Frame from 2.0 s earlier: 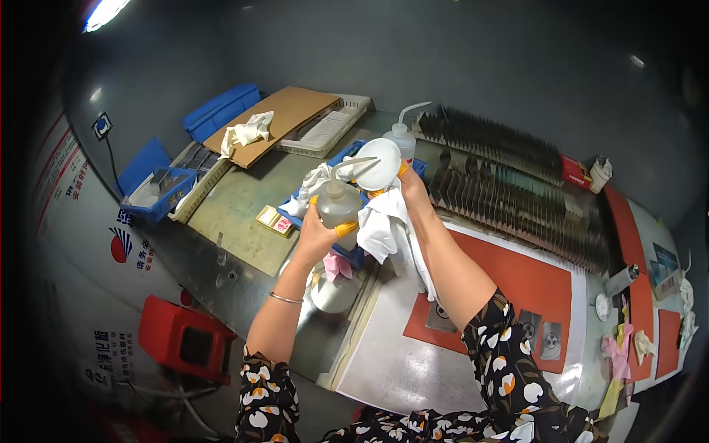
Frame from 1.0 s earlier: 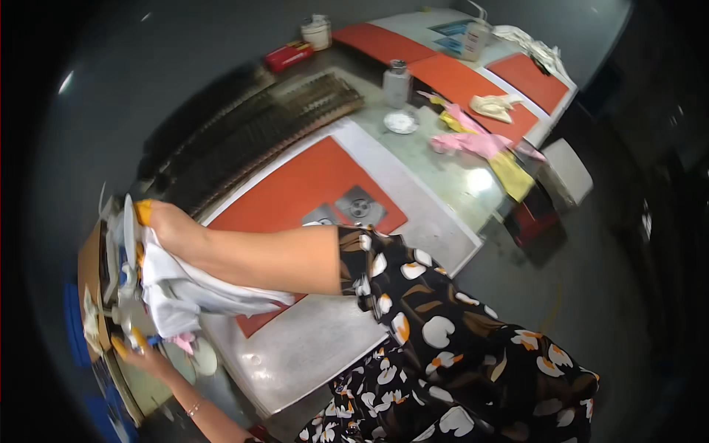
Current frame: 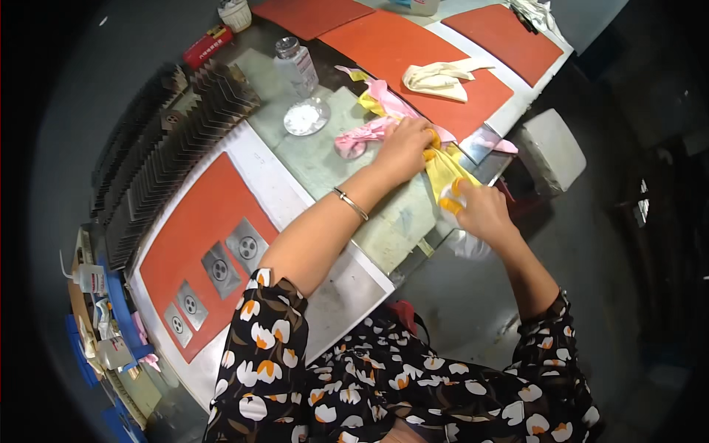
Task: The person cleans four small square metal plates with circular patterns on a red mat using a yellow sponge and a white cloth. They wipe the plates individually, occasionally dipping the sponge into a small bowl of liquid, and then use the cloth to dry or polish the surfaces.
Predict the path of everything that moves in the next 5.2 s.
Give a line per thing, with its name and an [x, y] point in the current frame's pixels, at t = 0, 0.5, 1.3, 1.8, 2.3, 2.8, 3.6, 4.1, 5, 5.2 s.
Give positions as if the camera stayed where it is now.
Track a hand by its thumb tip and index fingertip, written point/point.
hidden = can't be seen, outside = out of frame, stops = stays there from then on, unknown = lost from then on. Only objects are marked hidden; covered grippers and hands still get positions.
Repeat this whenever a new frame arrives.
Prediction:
white cloth with round pad: [468, 233] [488, 270] [465, 216] [480, 196] [514, 215] [313, 247] [283, 305] [261, 352] [347, 252] [338, 246]
yellow cloth: [445, 174] [455, 186] [427, 194] [447, 183] stops
pink cloth: [374, 127] [374, 127] [399, 143] [387, 118] stops
left hand: [429, 153]/[432, 145] [415, 162]/[422, 155] [401, 127]/[411, 115] [377, 193]/[387, 163] [432, 197]/[440, 177] [299, 308]/[273, 274] [229, 357]/[208, 339] [214, 372]/[191, 357] [213, 348]/[168, 327] [215, 351]/[166, 330]
right hand: [454, 203]/[462, 193] [473, 225]/[483, 213] [429, 163]/[435, 156] [475, 153]/[485, 140] [530, 183]/[550, 161] [243, 222]/[249, 205] [244, 294]/[240, 274] [219, 344]/[215, 323] [323, 203]/[309, 215] [315, 195]/[301, 215]

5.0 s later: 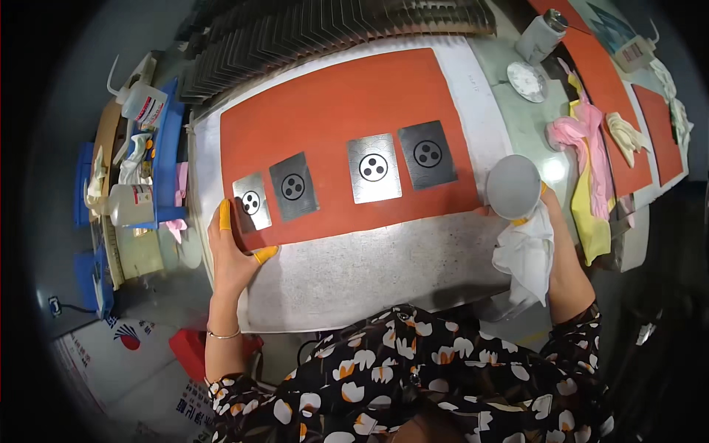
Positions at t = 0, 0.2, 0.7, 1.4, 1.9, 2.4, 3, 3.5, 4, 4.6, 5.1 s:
white cloth with round pad: [523, 230] [522, 221] [522, 221] [510, 247] [513, 246] [511, 245] [511, 249] [492, 226] [485, 223] [485, 216] [486, 241]
left hand: [272, 248]/[226, 201] [276, 253]/[221, 205] [281, 247]/[223, 204] [218, 234]/[204, 218] [220, 229]/[207, 213] [223, 226]/[210, 210] stops
right hand: [530, 175]/[502, 173] [529, 164]/[495, 169] [512, 166]/[490, 169] [495, 203]/[476, 200] [497, 201]/[477, 204] [498, 199]/[478, 200] [492, 204]/[475, 200] [432, 187]/[434, 176] [415, 175]/[419, 175] [438, 178]/[449, 165] [487, 183]/[477, 180]

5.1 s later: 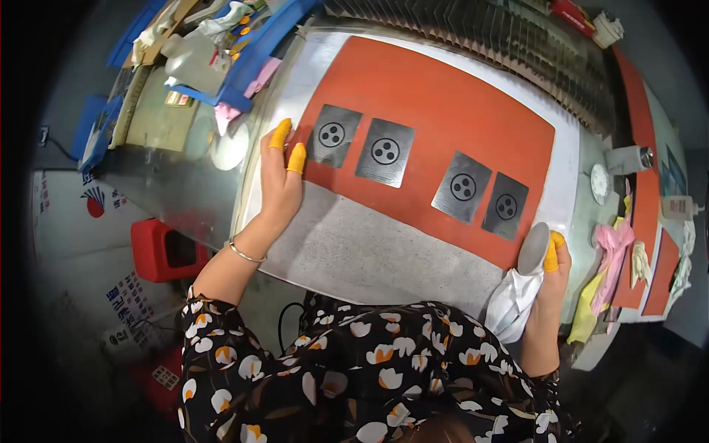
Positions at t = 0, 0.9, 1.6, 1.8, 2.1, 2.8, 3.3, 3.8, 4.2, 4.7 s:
white cloth with round pad: [520, 286] [518, 286] [524, 283] [522, 284] [521, 285] [537, 289] [531, 287] [532, 285] [531, 283] [532, 295]
left hand: [297, 148]/[287, 123] [296, 157]/[289, 127] [291, 169]/[291, 136] [290, 170]/[291, 137] [292, 173]/[293, 139] [293, 171]/[298, 142] [294, 169]/[298, 142] [293, 170]/[298, 139] [294, 172]/[298, 145] [294, 178]/[299, 150]
right hand: [544, 242]/[537, 235] [557, 241]/[551, 231] [566, 245]/[560, 237] [565, 245]/[559, 238] [566, 247]/[559, 241] [575, 254]/[571, 245] [573, 251]/[568, 239] [578, 250]/[568, 238] [575, 249]/[568, 239] [573, 262]/[569, 253]

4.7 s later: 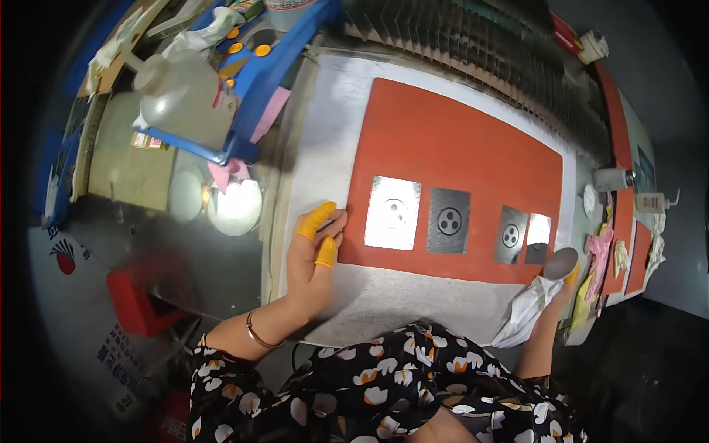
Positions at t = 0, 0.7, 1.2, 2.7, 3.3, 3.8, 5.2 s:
white cloth with round pad: [536, 299] [549, 311] [537, 314] [544, 320] [542, 314] [543, 313] [548, 309]
square metal plate: [537, 239] [537, 239] [544, 226] [524, 295] stops
square metal plate: [511, 235] [511, 235] [511, 235] [502, 175] [485, 290] stops
square metal plate: [449, 220] [449, 220] [449, 220] [449, 220] [449, 220] [460, 224] [437, 281]
square metal plate: [393, 213] [393, 213] [393, 213] [393, 213] [393, 213] [393, 213] [399, 171]
left hand: [329, 240]/[331, 208] [500, 252]/[528, 179] [534, 243]/[554, 192] [493, 200]/[519, 144] [458, 281]/[495, 208] [460, 243]/[485, 189] [393, 194]/[417, 129]
right hand: [569, 267]/[564, 259] [586, 281]/[576, 271] [565, 279]/[552, 276] [571, 292]/[563, 286] [574, 289]/[564, 280] stops

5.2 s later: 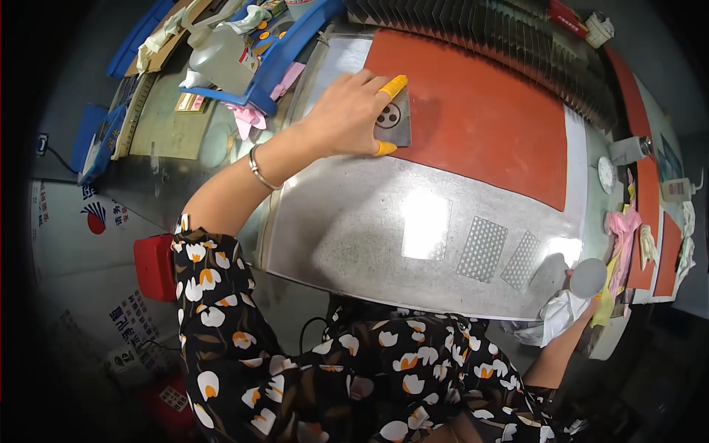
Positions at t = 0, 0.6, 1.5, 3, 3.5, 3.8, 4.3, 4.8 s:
white cloth with round pad: [567, 302] [568, 288] [535, 282] [488, 278] [470, 324] [457, 258] [433, 298] [421, 256]
square metal plate: [389, 116] [370, 203] stops
left hand: [387, 140]/[403, 81] [345, 224]/[337, 156] [470, 321]/[492, 290] [459, 269]/[462, 206] [412, 253]/[424, 179] [412, 247]/[400, 186] [393, 255]/[410, 185] [351, 231]/[348, 164]
right hand: [597, 284]/[587, 269] [608, 236]/[584, 225] [532, 227]/[544, 224] [474, 222]/[492, 222] [457, 296]/[475, 289] [429, 191]/[447, 185] [408, 242]/[426, 237] [371, 186]/[394, 178]

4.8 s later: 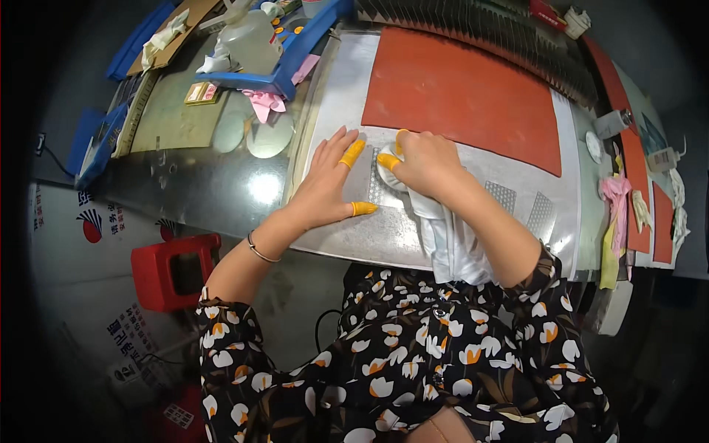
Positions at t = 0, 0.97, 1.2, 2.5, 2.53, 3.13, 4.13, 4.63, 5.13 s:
white cloth with round pad: [440, 224] [554, 301] [550, 294] [559, 287] [559, 287] [561, 288] [562, 285] [553, 254] [557, 255]
square metal plate: [388, 184] [388, 184] [388, 184] [388, 184] [388, 184] [388, 184] [374, 178] [385, 179] [385, 179]
left hand: [369, 207]/[364, 141] [514, 243]/[537, 179] [527, 243]/[549, 195] [475, 243]/[503, 177] [465, 242]/[494, 174] [445, 224]/[469, 168] [361, 211]/[357, 139] [498, 284]/[517, 254] [485, 288]/[507, 258]
right hand: [387, 161]/[406, 153] [567, 267]/[558, 263] [580, 254]/[575, 252] [580, 259]/[573, 260] [580, 260]/[573, 260] [586, 261]/[577, 259] [581, 254]/[575, 252] [540, 215]/[545, 213] [536, 216]/[535, 214]

